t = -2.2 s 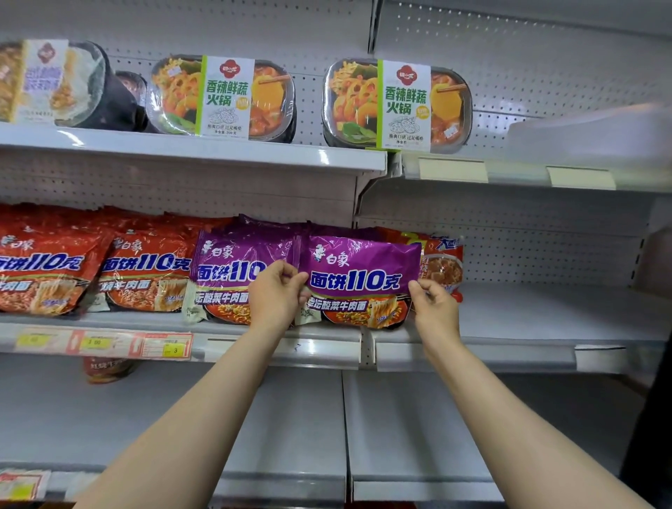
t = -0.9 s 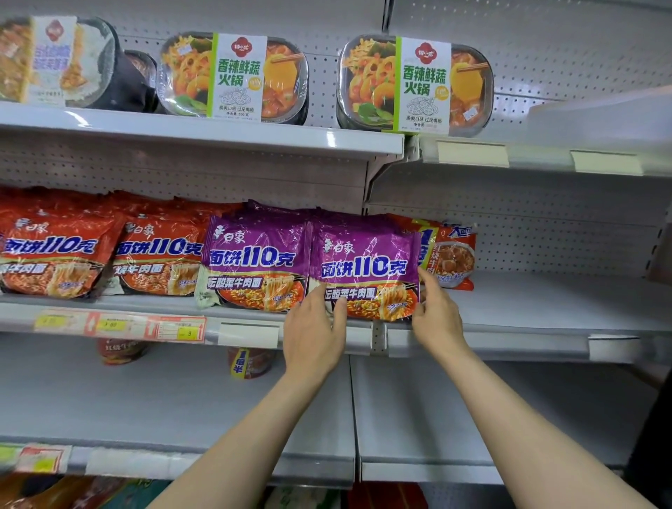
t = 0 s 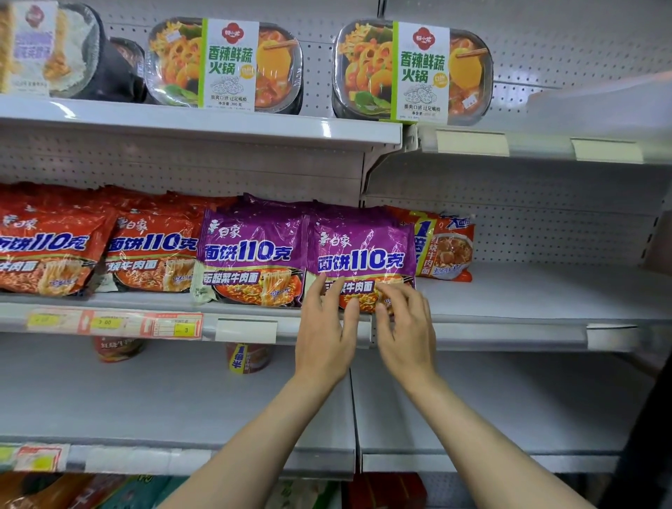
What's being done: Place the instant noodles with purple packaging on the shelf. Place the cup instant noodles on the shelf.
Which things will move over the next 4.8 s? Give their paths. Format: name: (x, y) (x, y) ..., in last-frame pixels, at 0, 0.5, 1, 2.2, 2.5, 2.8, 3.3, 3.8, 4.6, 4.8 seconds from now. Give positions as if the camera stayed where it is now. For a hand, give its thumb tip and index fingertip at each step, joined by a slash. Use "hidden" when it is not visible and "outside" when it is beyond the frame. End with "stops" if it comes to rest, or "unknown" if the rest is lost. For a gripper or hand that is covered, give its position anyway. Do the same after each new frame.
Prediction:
left hand: (352, 299)/(340, 277) (347, 290)/(340, 277) (342, 311)/(341, 297) outside outside outside outside outside outside outside
right hand: (380, 303)/(381, 286) (368, 303)/(369, 287) (386, 315)/(385, 296) outside outside outside unknown

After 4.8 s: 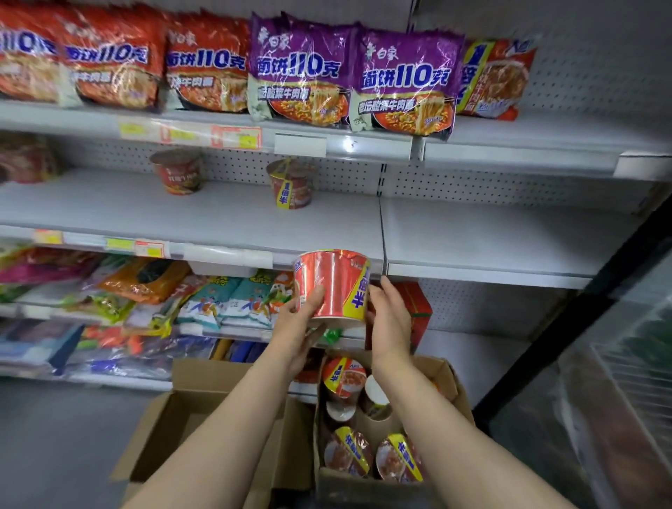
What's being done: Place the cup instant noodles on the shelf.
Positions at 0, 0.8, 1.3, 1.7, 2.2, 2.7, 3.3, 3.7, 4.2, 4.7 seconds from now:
red noodle cup with yellow stripe: (332, 285) (297, 281) (207, 255) (50, 169) outside (29, 185) (40, 188) (27, 173) (50, 164) (57, 159)
left hand: (325, 292)/(313, 298) (281, 297)/(269, 281) (186, 272)/(182, 258) (23, 185)/(37, 188) outside (10, 194)/(17, 193) (25, 198)/(22, 201) (16, 180)/(17, 179) (34, 168)/(36, 163) (44, 169)/(41, 161)
right hand: (373, 288)/(378, 276) (310, 290)/(337, 265) (223, 261)/(254, 236) (60, 181)/(106, 161) outside/(50, 177) (31, 198)/(59, 177) (44, 200)/(66, 180) (31, 182)/(56, 166) (57, 180)/(78, 163) (66, 178)/(85, 158)

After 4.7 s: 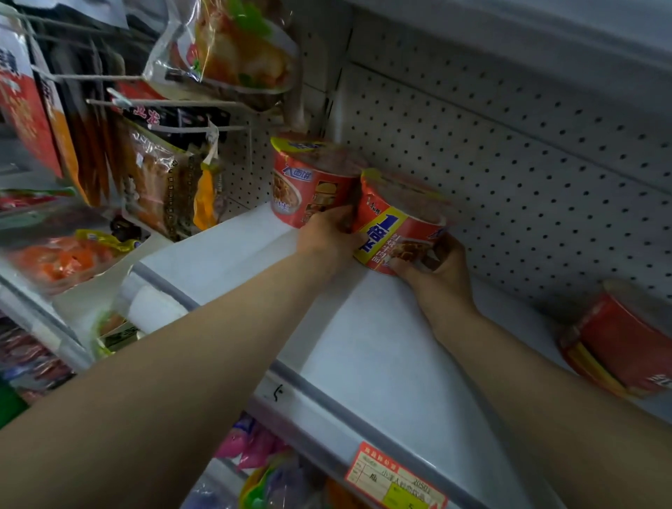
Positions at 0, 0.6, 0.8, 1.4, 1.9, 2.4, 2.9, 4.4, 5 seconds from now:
left hand: (366, 234)/(355, 208) (389, 253)/(356, 250) (491, 316)/(440, 314) unknown
right hand: (388, 263)/(427, 230) (438, 293)/(468, 271) (538, 367)/(559, 336) unknown

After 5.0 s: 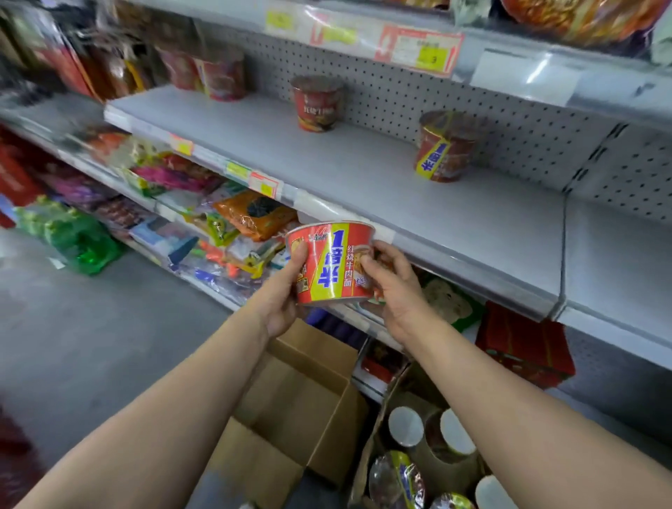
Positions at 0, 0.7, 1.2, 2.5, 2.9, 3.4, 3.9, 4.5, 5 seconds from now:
red noodle cup with yellow stripe: (331, 262) (248, 175) (208, 127) (142, 75) (148, 78) (146, 77) (136, 72) (128, 72) (128, 72)
left hand: (307, 248)/(321, 264) (212, 166)/(225, 170) (168, 113)/(189, 134) (108, 64)/(121, 72) (116, 75)/(121, 73) (122, 88)/(124, 71) (118, 80)/(110, 73) (162, 128)/(158, 120) (267, 220)/(269, 215)
right hand: (358, 256)/(369, 241) (242, 165)/(272, 153) (189, 105)/(233, 114) (129, 68)/(151, 64) (144, 84)/(159, 66) (147, 92)/(162, 71) (150, 87)/(166, 78) (183, 118)/(204, 115) (300, 216)/(321, 216)

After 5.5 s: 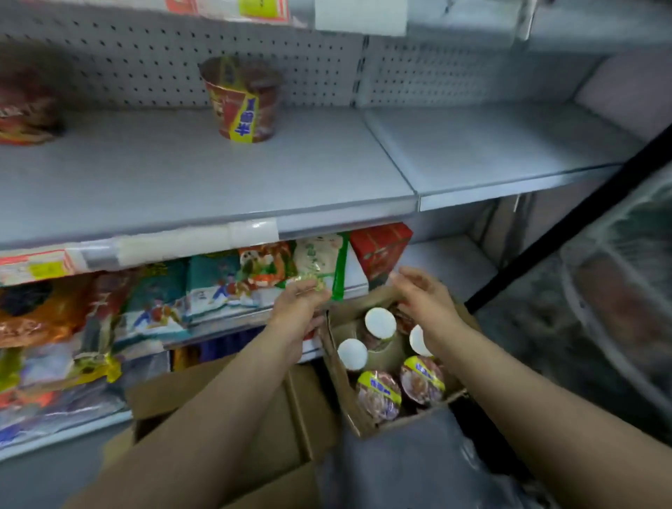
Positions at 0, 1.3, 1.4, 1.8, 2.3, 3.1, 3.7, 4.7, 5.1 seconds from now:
dark red noodle cup with yellow stripe: (379, 327) (379, 327) (381, 333) (377, 336) (381, 340) (388, 340) (331, 301) (281, 278) (310, 224)
left hand: (328, 289)/(320, 282) (386, 317)/(381, 320) (386, 314)/(379, 320) (381, 316)/(369, 323) (382, 317)/(373, 328) (384, 320)/(377, 338) (318, 313)/(313, 326) (282, 334)/(234, 304) (309, 260)/(268, 246)
right hand: (388, 276)/(394, 274) (407, 313)/(406, 316) (404, 314)/(403, 316) (395, 317)/(397, 316) (394, 319)/(395, 325) (411, 329)/(417, 332) (353, 314)/(366, 294) (325, 333)/(326, 268) (356, 264)/(356, 218)

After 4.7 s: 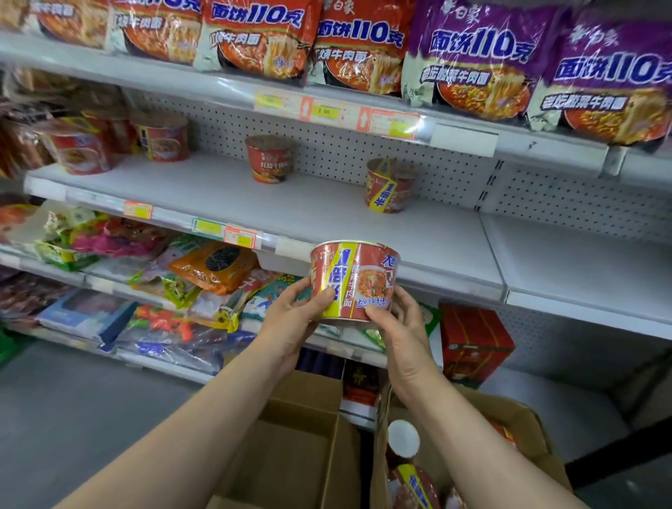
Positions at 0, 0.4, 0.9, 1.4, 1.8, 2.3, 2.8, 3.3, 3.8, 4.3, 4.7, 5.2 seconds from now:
dark red noodle cup with yellow stripe: (354, 280) (387, 251) (407, 208) (453, 204) (454, 203) (447, 198) (445, 196) (442, 195) (442, 195) hidden hidden hidden
red noodle cup with white base: (507, 477) (507, 477) (507, 477) (507, 477) (507, 477) (507, 477) (507, 477) (507, 477) (507, 477) (507, 477) (512, 482) (504, 491)
left hand: (336, 294)/(319, 279) (372, 263)/(353, 254) (395, 212)/(378, 206) (438, 212)/(427, 193) (442, 212)/(436, 197) (431, 214)/(425, 194) (435, 212)/(426, 202) (475, 230)/(459, 226) (493, 338)/(479, 329) (507, 423)/(491, 418) (512, 448)/(501, 445) (514, 447)/(497, 444)
right hand: (362, 307)/(385, 282) (399, 274)/(419, 258) (416, 231)/(434, 218) (458, 225)/(474, 209) (458, 223)/(474, 203) (447, 217)/(464, 198) (455, 213)/(474, 198) (504, 243)/(521, 234) (531, 347)/(544, 343) (528, 442)/(531, 445) (534, 472)/(540, 487) (521, 478)/(533, 504)

